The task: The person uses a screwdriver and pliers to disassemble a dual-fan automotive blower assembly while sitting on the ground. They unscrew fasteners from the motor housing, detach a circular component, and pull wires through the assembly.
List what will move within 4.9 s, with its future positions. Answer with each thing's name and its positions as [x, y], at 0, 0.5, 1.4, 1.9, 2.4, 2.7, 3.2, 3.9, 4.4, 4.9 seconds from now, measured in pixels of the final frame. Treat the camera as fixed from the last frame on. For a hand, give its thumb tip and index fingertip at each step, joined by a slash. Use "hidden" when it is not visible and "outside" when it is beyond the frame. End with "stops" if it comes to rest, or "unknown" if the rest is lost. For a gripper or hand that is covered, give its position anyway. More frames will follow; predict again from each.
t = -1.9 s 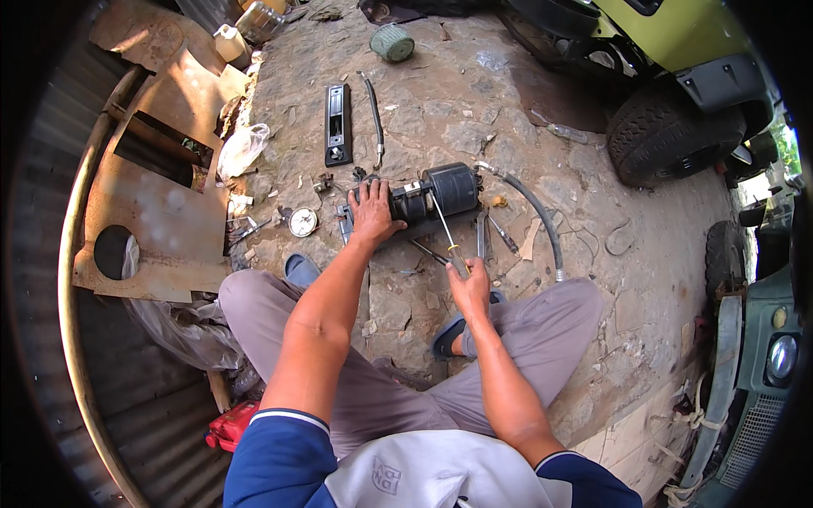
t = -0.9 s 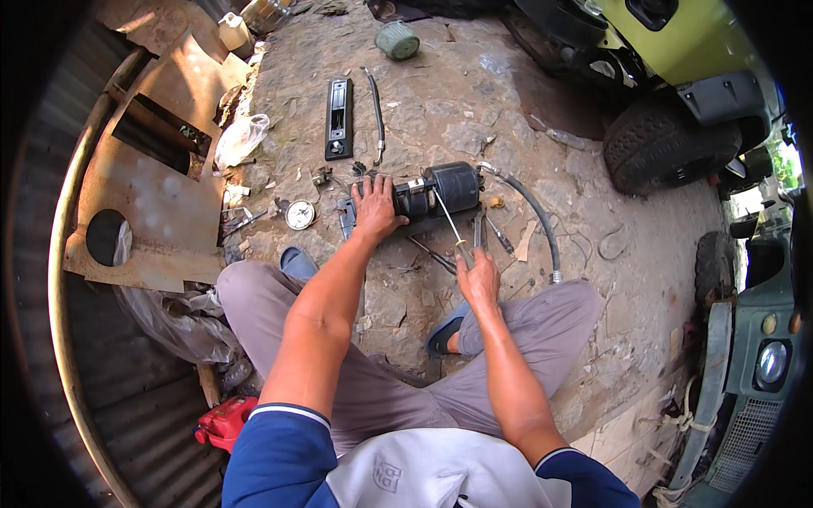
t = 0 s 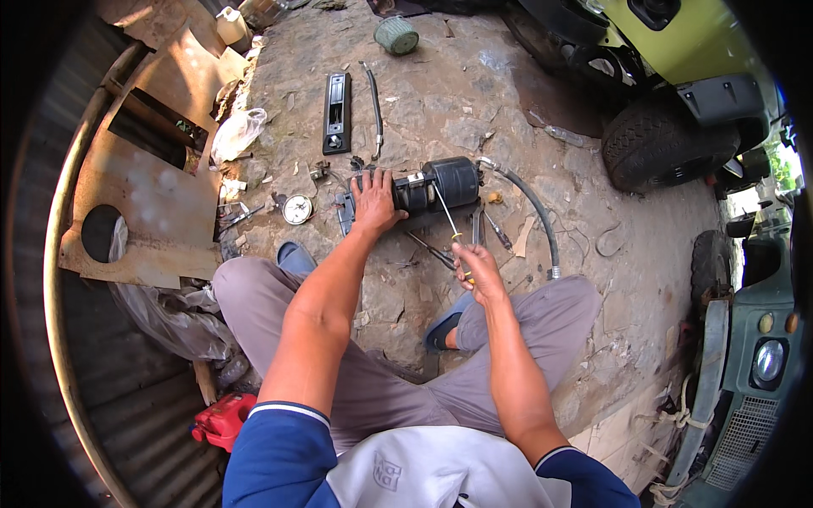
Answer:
screwdriver with yellow and grey handle: [453, 230] [452, 232] [458, 231] [453, 233] [449, 231] [450, 233] [454, 232] [449, 232] [450, 245] [422, 284]
left hand: [404, 214]/[387, 170] [405, 215]/[389, 170] [404, 216]/[388, 171] [403, 216]/[387, 171] [402, 213]/[386, 168] [403, 215]/[386, 169] [403, 216]/[386, 170] [402, 216]/[385, 170] [389, 222]/[378, 172] [268, 163]/[252, 182]
right hand: [456, 250]/[465, 251] [460, 245]/[458, 249] [455, 250]/[461, 252] [454, 248]/[451, 254] [448, 247]/[448, 252] [456, 247]/[455, 248] [450, 247]/[451, 252] [451, 244]/[450, 250] [454, 260]/[465, 262] [423, 292]/[438, 283]

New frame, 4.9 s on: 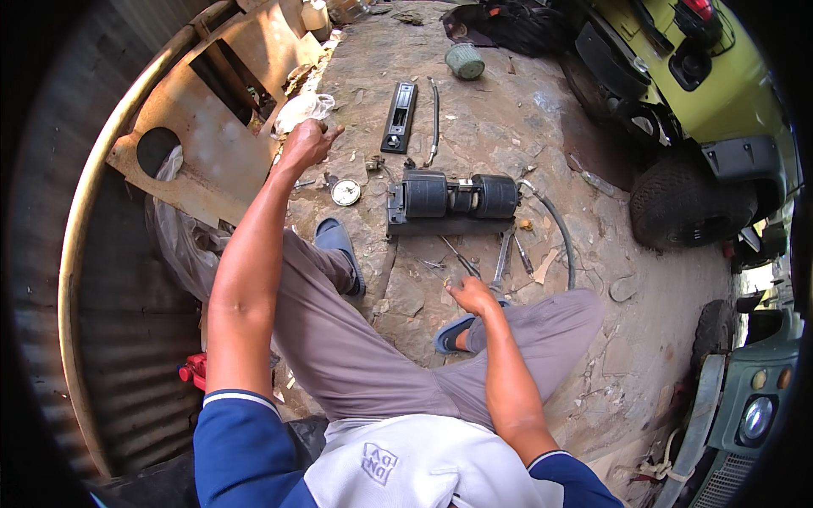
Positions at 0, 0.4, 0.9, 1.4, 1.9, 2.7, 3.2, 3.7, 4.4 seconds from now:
screwdriver with yellow and grey handle: [448, 281] [448, 287] [471, 250] [459, 275] [460, 274] [463, 274] [463, 274] [464, 273] [467, 243]
left hand: [344, 134]/[323, 147] [333, 137]/[326, 129] [316, 169]/[314, 167] [333, 205]/[329, 208] [334, 197]/[331, 198] [340, 196]/[337, 196] [349, 202]/[347, 203] [348, 202]/[345, 203] [362, 176]/[362, 173]
right hand: [449, 287]/[462, 285] [452, 295]/[465, 297] [482, 264]/[494, 259] [472, 285]/[481, 282] [474, 282]/[484, 281] [475, 281]/[483, 281] [475, 281]/[484, 281] [475, 281]/[485, 281] [473, 260]/[482, 256]

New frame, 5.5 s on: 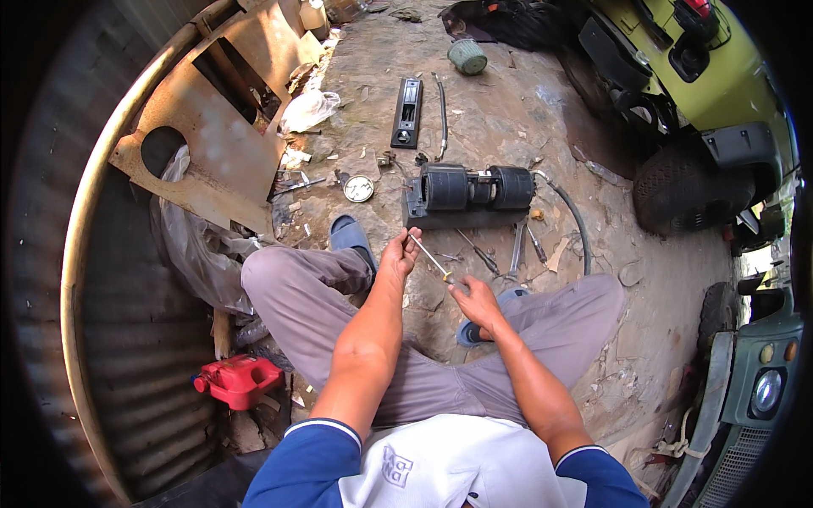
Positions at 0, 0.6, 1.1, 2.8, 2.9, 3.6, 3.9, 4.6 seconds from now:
screwdriver with yellow and grey handle: [442, 271] [446, 272] [445, 270] [432, 238] stops
left hand: [403, 229]/[407, 228] [403, 231]/[405, 233] [397, 228]/[403, 227] [427, 185]/[428, 187] [427, 185]/[427, 186] [424, 187]/[424, 188] [424, 187]/[424, 188] [421, 182]/[419, 177]
right hand: [451, 287]/[461, 280] [454, 291]/[463, 289] [454, 287]/[460, 283] [427, 257]/[437, 257] [427, 256]/[437, 256] [424, 258]/[432, 261] stops

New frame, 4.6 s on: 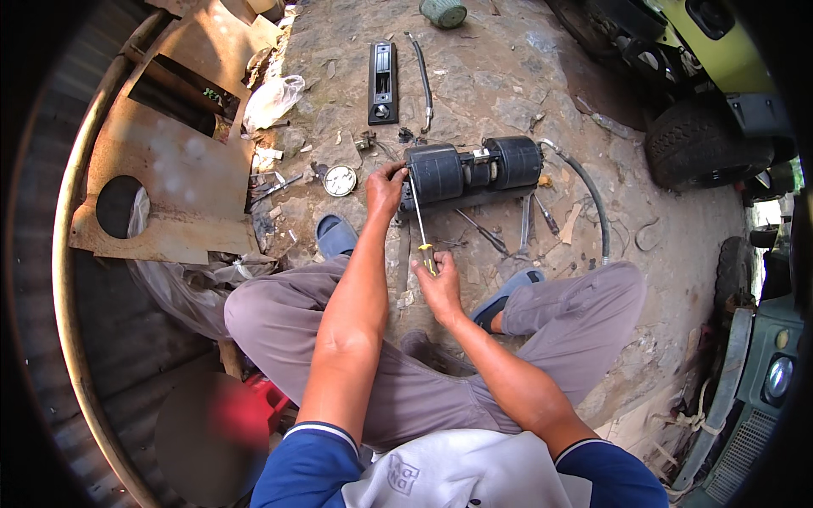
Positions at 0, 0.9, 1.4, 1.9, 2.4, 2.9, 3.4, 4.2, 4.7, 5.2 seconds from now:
right hand: [420, 260]/[428, 261] [425, 245]/[424, 260] [431, 240]/[422, 255] [430, 237]/[420, 258] [428, 239]/[422, 253] [428, 241]/[426, 255] [431, 240]/[428, 252] [429, 241]/[430, 250] [437, 235]/[431, 248] [431, 239]/[429, 249]

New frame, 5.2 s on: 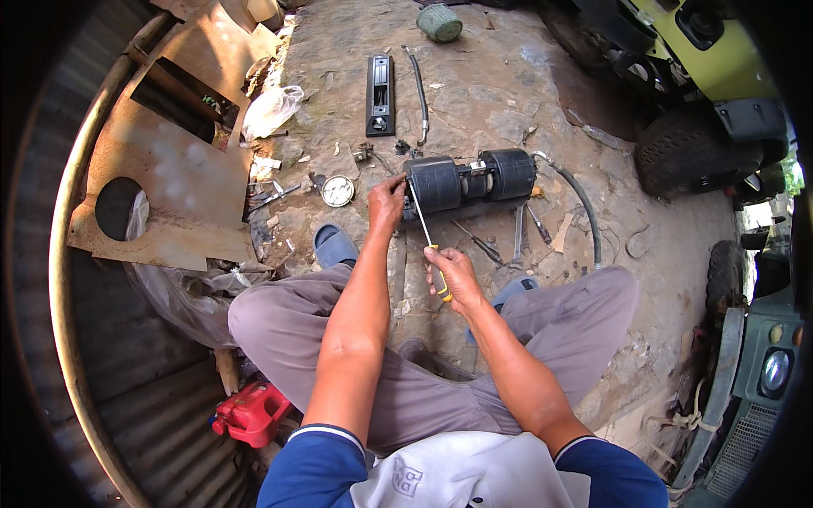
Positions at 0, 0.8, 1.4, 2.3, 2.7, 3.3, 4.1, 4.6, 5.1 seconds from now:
screwdriver with yellow and grey handle: [429, 241] [427, 241] [428, 241] [425, 240] [429, 240] [430, 239] [428, 241] [453, 258] [464, 291]
left hand: [404, 183]/[402, 174] [401, 184]/[400, 175] [404, 185]/[402, 175] [404, 186]/[403, 175] [404, 186]/[403, 174] [406, 185]/[406, 173] [406, 186]/[407, 175] [399, 181]/[399, 176] [335, 195]/[331, 198]
right hand: [430, 247]/[427, 258] [433, 244]/[430, 256] [433, 243]/[429, 254] [428, 243]/[425, 258] [434, 239]/[428, 257] [434, 240]/[429, 255] [434, 244]/[427, 259] [460, 267]/[459, 282] [473, 300]/[487, 301]

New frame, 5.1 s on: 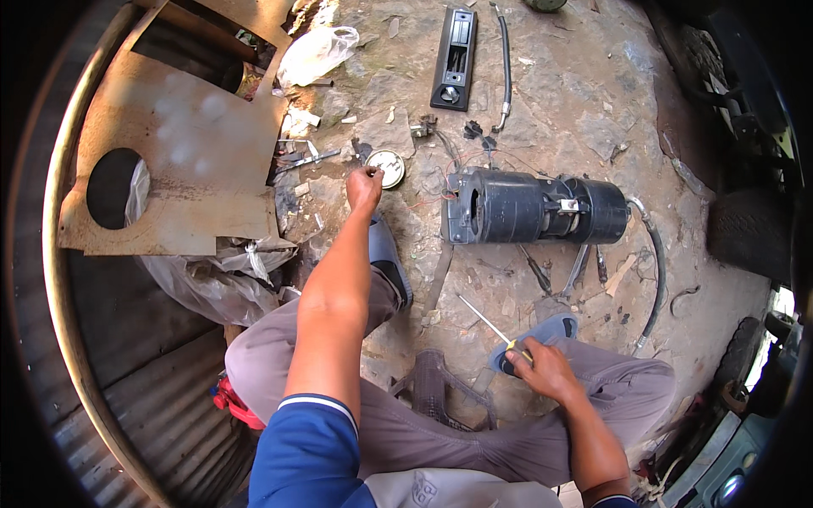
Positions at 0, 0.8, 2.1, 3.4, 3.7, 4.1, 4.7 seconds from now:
screwdriver with yellow and grey handle: [506, 339] [514, 329] [519, 327] [530, 342] stops
left hand: [381, 171]/[376, 171] [383, 167]/[380, 167] [352, 152]/[350, 148] [470, 244]/[474, 240] [464, 242]/[469, 234] [477, 250]/[483, 233] [479, 254]/[484, 232]
right hand: [512, 356]/[525, 355] [520, 346]/[534, 346] [524, 345]/[538, 345] [530, 366]/[541, 351] [529, 370]/[539, 348] [535, 368]/[545, 344] [532, 364]/[541, 346]

